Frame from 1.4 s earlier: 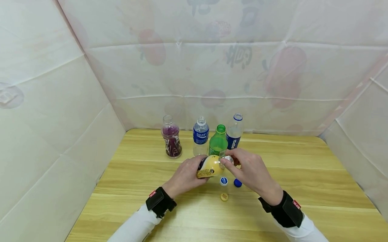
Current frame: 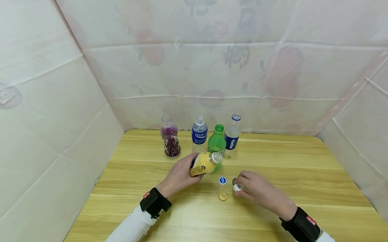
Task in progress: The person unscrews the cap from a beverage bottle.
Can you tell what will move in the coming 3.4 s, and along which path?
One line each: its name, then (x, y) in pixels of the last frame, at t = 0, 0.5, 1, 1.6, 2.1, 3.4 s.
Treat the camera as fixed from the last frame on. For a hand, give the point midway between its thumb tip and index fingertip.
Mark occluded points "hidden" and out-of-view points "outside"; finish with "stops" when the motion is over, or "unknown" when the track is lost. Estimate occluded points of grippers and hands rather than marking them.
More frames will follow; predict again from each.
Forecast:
yellow-labeled beverage bottle: (202, 164) (203, 164) (203, 164) (211, 168) (216, 167) (251, 152)
left hand: (199, 168) (200, 168) (200, 167) (208, 172) (213, 168) (186, 157)
right hand: (233, 192) (231, 201) (231, 199) (226, 169) (218, 168) (258, 146)

